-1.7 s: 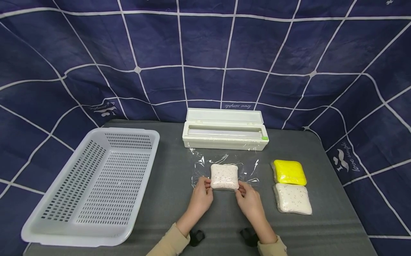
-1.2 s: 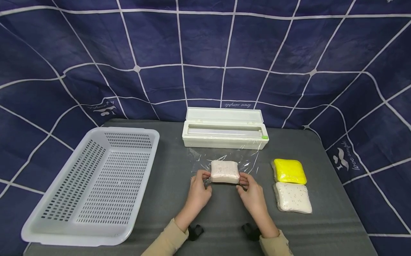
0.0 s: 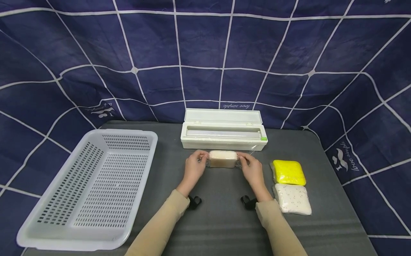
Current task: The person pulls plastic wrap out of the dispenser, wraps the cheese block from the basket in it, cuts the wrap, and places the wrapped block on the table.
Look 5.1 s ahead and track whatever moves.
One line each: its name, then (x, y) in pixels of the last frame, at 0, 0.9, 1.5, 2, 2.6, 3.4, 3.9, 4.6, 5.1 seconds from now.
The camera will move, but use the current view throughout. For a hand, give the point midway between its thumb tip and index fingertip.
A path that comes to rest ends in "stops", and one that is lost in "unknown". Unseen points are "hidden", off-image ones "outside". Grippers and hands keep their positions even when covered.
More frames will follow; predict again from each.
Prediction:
left hand: (205, 156) (205, 155) (207, 156) (207, 154) (212, 145) (247, 139) (257, 139) stops
right hand: (238, 156) (237, 155) (235, 156) (234, 154) (254, 145) (254, 139) stops

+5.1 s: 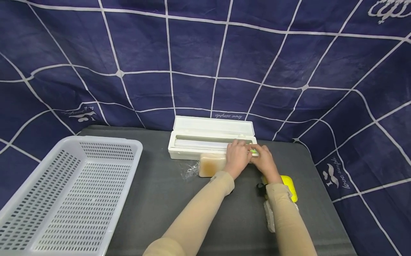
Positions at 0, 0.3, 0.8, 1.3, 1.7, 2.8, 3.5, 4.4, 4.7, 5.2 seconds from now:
green cutter slider: (254, 151) (246, 150) (238, 150) (218, 149) (211, 148) (173, 146) hidden (172, 146) stops
left hand: (249, 152) (242, 150) (236, 150) (213, 149) (205, 149) (167, 146) (187, 147) (193, 158) (193, 165) (193, 165)
right hand: (249, 153) (246, 152) (246, 153) (245, 152) (247, 152) (247, 152) (248, 152) (237, 160) (235, 167) (234, 167)

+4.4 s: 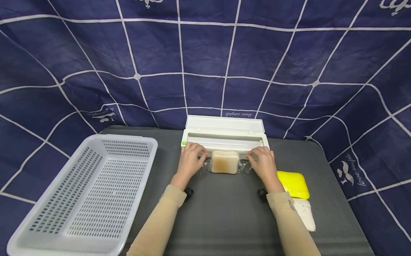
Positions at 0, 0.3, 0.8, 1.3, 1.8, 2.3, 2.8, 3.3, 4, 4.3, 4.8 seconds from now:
white speckled cheese block with browned underside: (225, 162) (225, 164) (225, 165) (225, 164) (224, 164) (222, 174) (222, 189) stops
clear plastic wrap sheet: (225, 163) (225, 164) (225, 165) (225, 164) (224, 164) (222, 175) (222, 191) (222, 193) (221, 193) stops
left hand: (205, 155) (205, 162) (204, 162) (212, 165) (211, 166) (208, 174) (208, 188) (207, 190) (195, 195) (189, 192) (196, 184)
right hand: (247, 157) (245, 163) (245, 163) (237, 167) (235, 170) (235, 178) (236, 191) (237, 194) (232, 194) (227, 195) (226, 195)

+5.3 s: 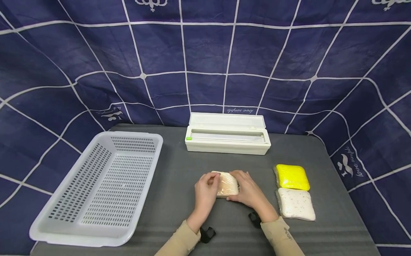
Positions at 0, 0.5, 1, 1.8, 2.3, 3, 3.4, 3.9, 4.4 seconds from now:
left hand: (218, 177) (228, 187) (207, 179) (221, 190) (217, 185) (213, 187) stops
right hand: (227, 187) (226, 186) (227, 187) (227, 187) (227, 187) (236, 182) (246, 188) (244, 181) (222, 188)

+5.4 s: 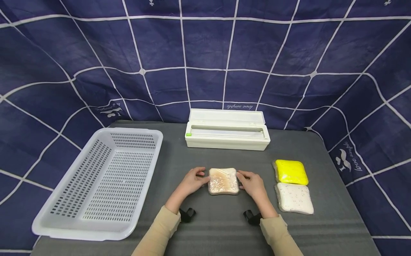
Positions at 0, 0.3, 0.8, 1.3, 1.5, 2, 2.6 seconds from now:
white speckled cheese block with browned underside: (223, 181) (223, 181) (224, 176) (226, 178) (226, 183) (226, 185) (232, 193)
clear plastic wrap sheet: (223, 181) (223, 181) (224, 176) (226, 178) (226, 183) (226, 185) (232, 193)
left hand: (206, 175) (209, 177) (208, 169) (210, 182) (210, 188) (208, 183) (200, 176)
right hand: (237, 174) (233, 175) (235, 169) (239, 179) (237, 185) (231, 189) (238, 194)

